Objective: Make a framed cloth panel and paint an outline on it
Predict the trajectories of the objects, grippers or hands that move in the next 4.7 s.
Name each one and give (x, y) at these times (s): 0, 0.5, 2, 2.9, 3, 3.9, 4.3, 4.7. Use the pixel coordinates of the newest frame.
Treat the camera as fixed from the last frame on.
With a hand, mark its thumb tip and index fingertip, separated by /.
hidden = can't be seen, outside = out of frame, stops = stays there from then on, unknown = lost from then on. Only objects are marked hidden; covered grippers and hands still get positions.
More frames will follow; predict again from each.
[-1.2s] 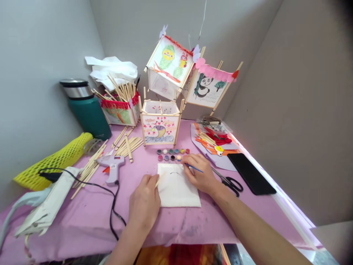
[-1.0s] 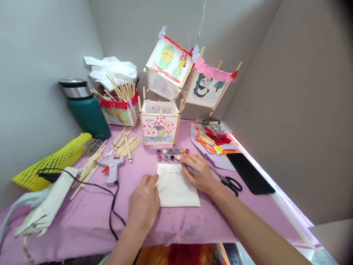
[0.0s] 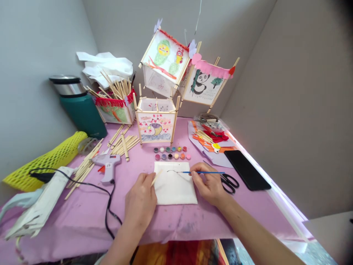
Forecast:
thin blue paintbrush: (201, 172) (199, 172) (204, 173) (195, 162) (190, 157) (205, 174) (206, 182) (204, 182)
right hand: (195, 172)/(193, 176) (194, 172)/(192, 176) (197, 173)/(196, 178) (187, 162)/(184, 161) (183, 158)/(180, 158) (197, 172)/(194, 174) (197, 181)/(194, 183) (196, 181)/(193, 184)

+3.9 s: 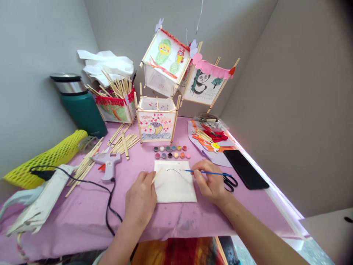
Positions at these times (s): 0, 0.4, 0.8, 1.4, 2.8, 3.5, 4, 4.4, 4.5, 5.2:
thin blue paintbrush: (205, 172) (205, 180) (204, 180) (204, 182) (203, 181) (204, 180) (203, 182) (205, 178) stops
right hand: (197, 171)/(194, 173) (197, 179)/(194, 181) (196, 179)/(193, 183) (196, 180)/(194, 183) (195, 181)/(194, 185) (196, 179)/(195, 182) (195, 180)/(194, 184) (197, 177)/(196, 180) stops

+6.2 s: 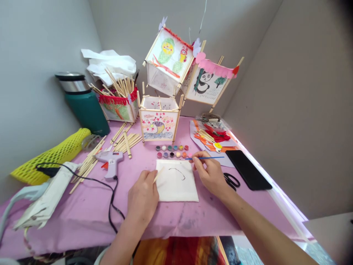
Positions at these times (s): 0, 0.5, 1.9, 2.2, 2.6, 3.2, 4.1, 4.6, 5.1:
thin blue paintbrush: (202, 158) (186, 147) (204, 166) stops
right hand: (195, 159)/(193, 162) (181, 148)/(179, 151) (197, 165)/(198, 172) stops

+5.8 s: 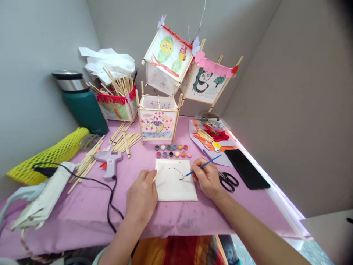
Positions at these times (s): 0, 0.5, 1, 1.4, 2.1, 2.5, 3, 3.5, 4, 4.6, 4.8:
thin blue paintbrush: (201, 167) (200, 166) (199, 167) (198, 167) (196, 168) (195, 168) (193, 168) (191, 168) stops
right hand: (195, 166)/(194, 173) (194, 166)/(194, 173) (193, 167)/(192, 174) (192, 167)/(190, 173) (189, 168)/(189, 174) (188, 168)/(187, 174) (186, 169)/(185, 174) stops

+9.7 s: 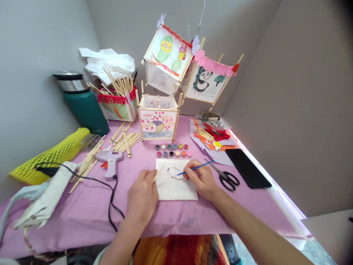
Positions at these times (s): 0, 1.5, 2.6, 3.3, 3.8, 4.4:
thin blue paintbrush: (193, 169) (207, 162) (201, 168) (203, 172) (199, 174) (198, 172)
right hand: (187, 169)/(186, 175) (201, 160)/(199, 167) (198, 165)/(191, 160) (195, 169)/(189, 166) (194, 173)/(187, 173) (194, 171)/(187, 173)

